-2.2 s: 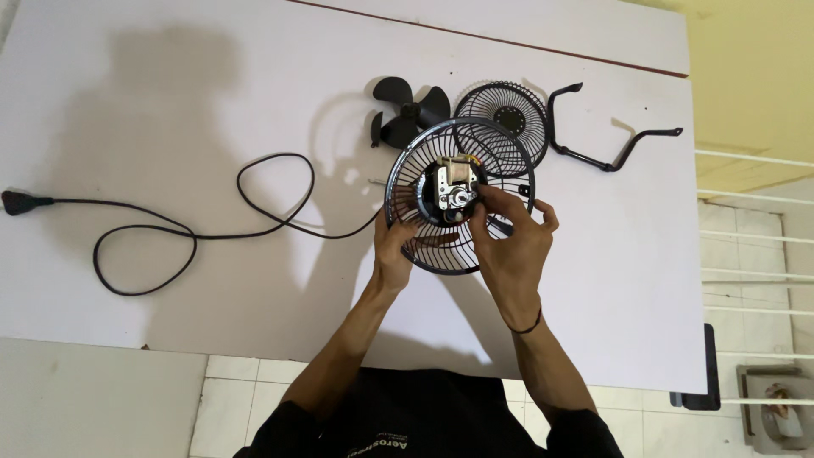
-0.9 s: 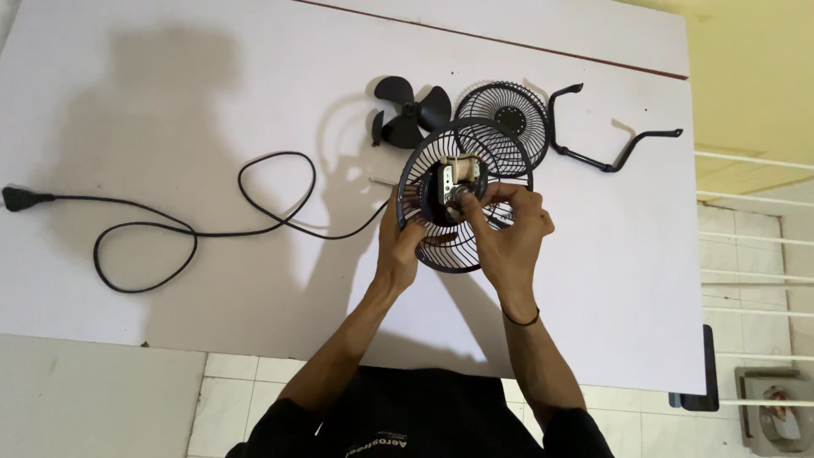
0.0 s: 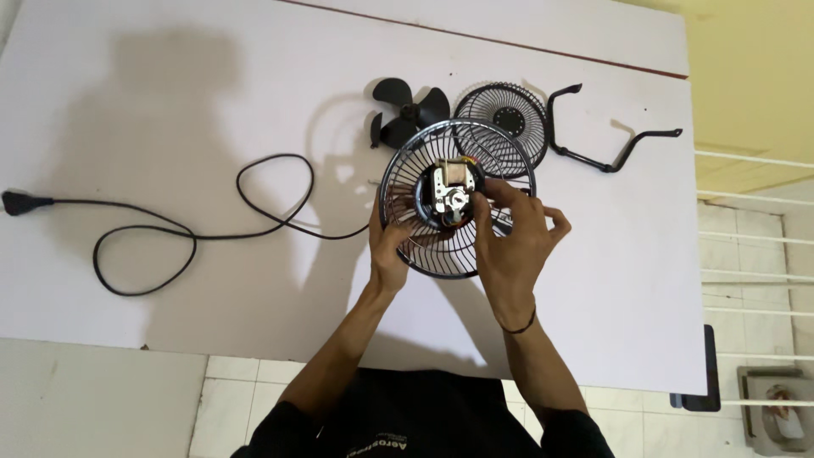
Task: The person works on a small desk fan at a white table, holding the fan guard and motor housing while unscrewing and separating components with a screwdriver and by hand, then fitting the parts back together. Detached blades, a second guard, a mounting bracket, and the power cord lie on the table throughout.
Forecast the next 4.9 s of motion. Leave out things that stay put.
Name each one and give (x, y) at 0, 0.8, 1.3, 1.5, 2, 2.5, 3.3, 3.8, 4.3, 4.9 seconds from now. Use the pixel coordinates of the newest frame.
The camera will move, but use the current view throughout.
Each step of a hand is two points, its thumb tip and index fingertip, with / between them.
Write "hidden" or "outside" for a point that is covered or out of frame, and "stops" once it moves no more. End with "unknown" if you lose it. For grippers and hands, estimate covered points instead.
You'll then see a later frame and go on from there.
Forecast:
black fan guard with motor and cord: (454, 197) (454, 189) (429, 195) (430, 200) (409, 193) (347, 183) (334, 181) (370, 164) (392, 167) (400, 168)
small curved black plastic cover: (376, 130) (376, 130) (376, 130) (376, 130) (376, 130) (376, 130) (380, 129) (449, 157) (377, 206) (386, 201)
left hand: (402, 229)/(411, 194) (406, 218)/(412, 189) (394, 216)/(405, 188) (393, 219)/(400, 194) (368, 211)/(393, 187) (287, 215)/(330, 182) (269, 208)/(317, 182) (314, 187)/(344, 171) (337, 196)/(367, 182) (347, 198)/(373, 182)
right hand: (476, 197)/(487, 185) (475, 206)/(481, 194) (474, 214)/(463, 200) (464, 232)/(452, 216) (482, 226)/(460, 217) (443, 257)/(445, 236) (372, 131)/(377, 136) (464, 181)/(466, 176) (398, 224)/(397, 208) (406, 207)/(417, 191)

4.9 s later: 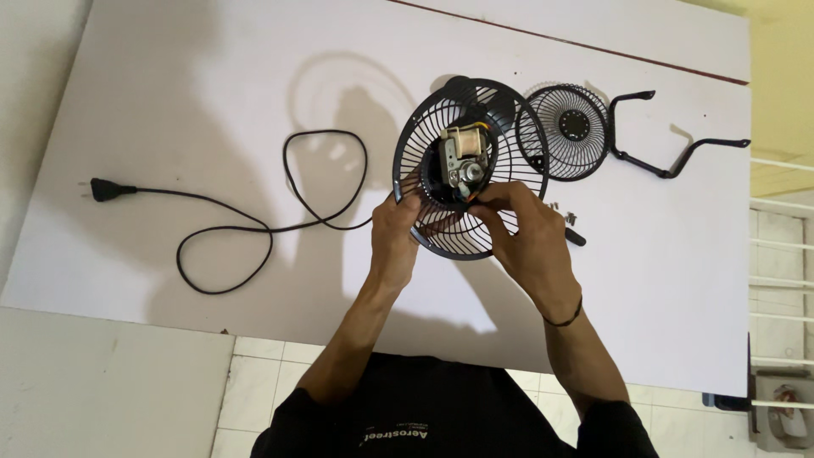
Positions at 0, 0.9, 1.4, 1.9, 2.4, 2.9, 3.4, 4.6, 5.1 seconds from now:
small curved black plastic cover: (466, 204) (466, 199) (467, 199) (473, 199) (465, 200) (474, 197) (473, 201) (486, 201) (512, 170)
left hand: (412, 195)/(434, 178) (407, 187)/(435, 175) (410, 187)/(437, 176) (433, 214)/(439, 187) (428, 210)/(441, 179) (426, 204)/(441, 184) (429, 211)/(442, 191) (431, 200)/(427, 173) (421, 206)/(418, 174)
right hand: (474, 207)/(489, 193) (504, 211)/(465, 197) (499, 214)/(461, 199) (480, 210)/(466, 196) (478, 200)/(483, 182) (484, 213)/(465, 197) (481, 217)/(459, 203) (502, 211)/(509, 190) (523, 188)/(524, 171)

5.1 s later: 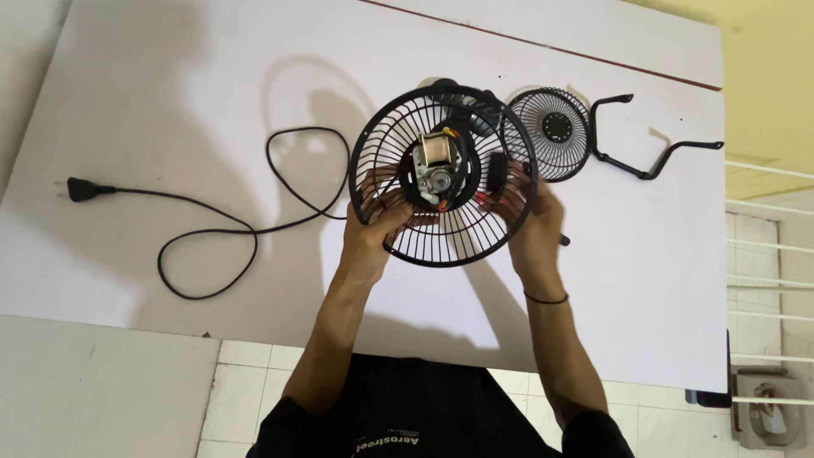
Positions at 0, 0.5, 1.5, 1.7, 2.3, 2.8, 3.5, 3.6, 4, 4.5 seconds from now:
black fan guard with motor and cord: (441, 173) (443, 179) (445, 173) (445, 175) (453, 177) (457, 174) (461, 174) stops
small curved black plastic cover: (497, 172) (504, 196) (461, 211) (453, 211) (454, 211) (461, 211) (464, 208) (465, 207) (469, 205) (475, 206)
left hand: (407, 207)/(404, 175) (403, 208)/(405, 168) (385, 204)/(397, 167) (389, 202)/(409, 167) (398, 210)/(408, 168) (403, 214)/(409, 165) (411, 224)/(413, 161) (410, 225)/(408, 160) (408, 238)/(405, 160) (410, 242)/(411, 156)
right hand: (508, 189)/(509, 173) (518, 195)/(500, 189) (456, 229)/(461, 219) (446, 228)/(443, 215) (444, 227)/(444, 214) (449, 223)/(450, 215) (461, 227)/(451, 216) (463, 228)/(451, 215) (460, 220)/(457, 210) (463, 216)/(465, 210)

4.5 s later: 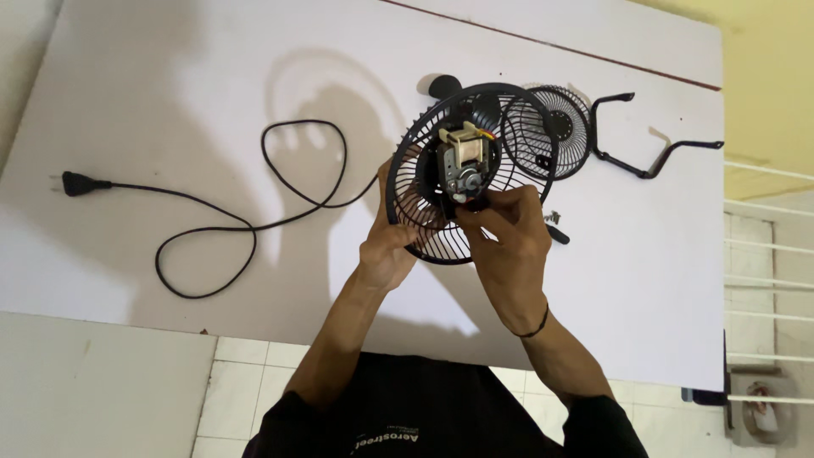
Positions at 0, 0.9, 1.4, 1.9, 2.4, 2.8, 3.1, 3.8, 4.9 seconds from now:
small curved black plastic cover: (476, 204) (482, 203) (483, 198) (473, 200) (472, 196) (473, 192) (474, 189) (475, 191) (478, 184)
left hand: (411, 239)/(412, 152) (410, 252)/(409, 154) (402, 259)/(409, 159) (399, 251)/(419, 168) (392, 237)/(409, 186) (408, 219)/(427, 158) (411, 209)/(424, 152) (405, 205)/(426, 161) (376, 191)/(430, 164)
right hand: (464, 213)/(466, 207) (466, 208)/(471, 205) (465, 204)/(501, 189) (461, 209)/(515, 184) (462, 202)/(485, 186) (476, 206)/(462, 188) (473, 207)/(464, 194) (478, 212)/(457, 193) (485, 204)/(471, 184)

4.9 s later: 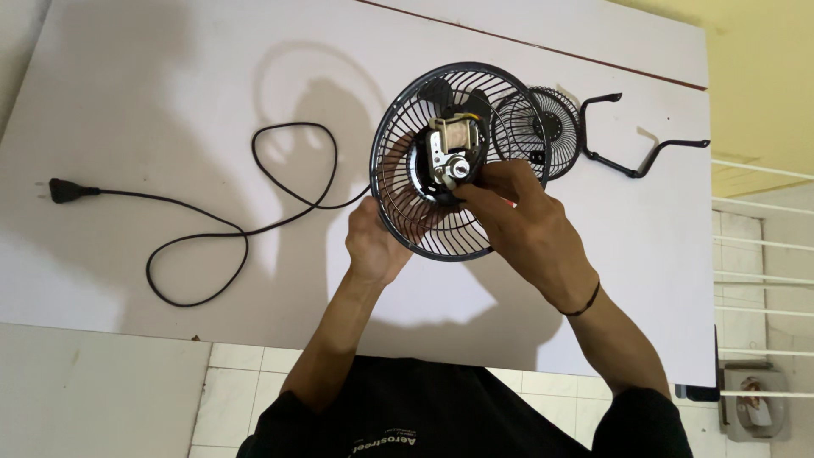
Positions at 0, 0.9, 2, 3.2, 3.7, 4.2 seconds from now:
black fan guard with motor and cord: (457, 159) (483, 163) (496, 179) (510, 201) (513, 213) (520, 215)
left hand: (367, 194)/(421, 166) (456, 222)/(433, 151) (466, 210)/(452, 150) (474, 236)/(469, 198) (470, 240)/(468, 206) (477, 243)/(475, 207)
right hand: (476, 206)/(461, 185) (496, 213)/(495, 188) (490, 220)/(500, 180) (498, 233)/(513, 198) (497, 245)/(518, 204) (496, 249)/(517, 210)

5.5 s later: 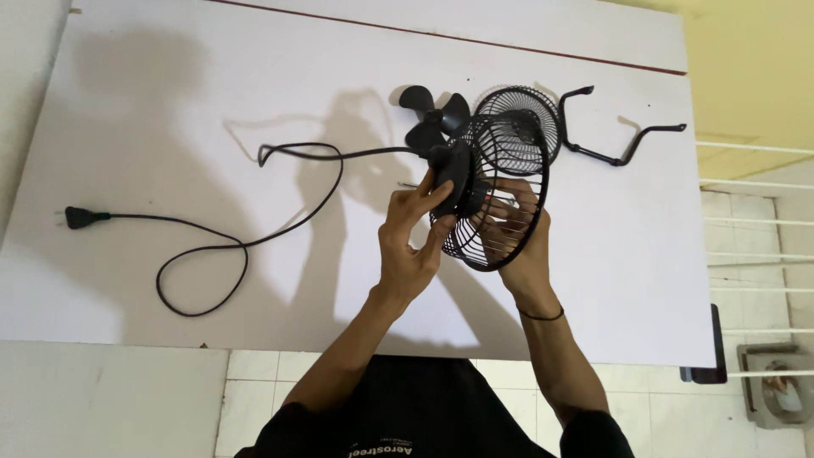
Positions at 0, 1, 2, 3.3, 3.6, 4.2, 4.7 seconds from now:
black fan guard with motor and cord: (487, 190) (521, 187) (530, 200) (539, 183) stops
left hand: (455, 218)/(448, 184) (499, 217)/(489, 177) (492, 224)/(491, 183) (498, 227)/(483, 180) (507, 233)/(492, 193) (505, 252)/(492, 178) (512, 269)/(507, 192)
right hand: (482, 211)/(489, 184) (513, 201)/(508, 188) (522, 218)/(524, 197) (546, 201)/(546, 170) (554, 200)/(555, 174) (533, 207)/(550, 188) (535, 208)/(544, 189)

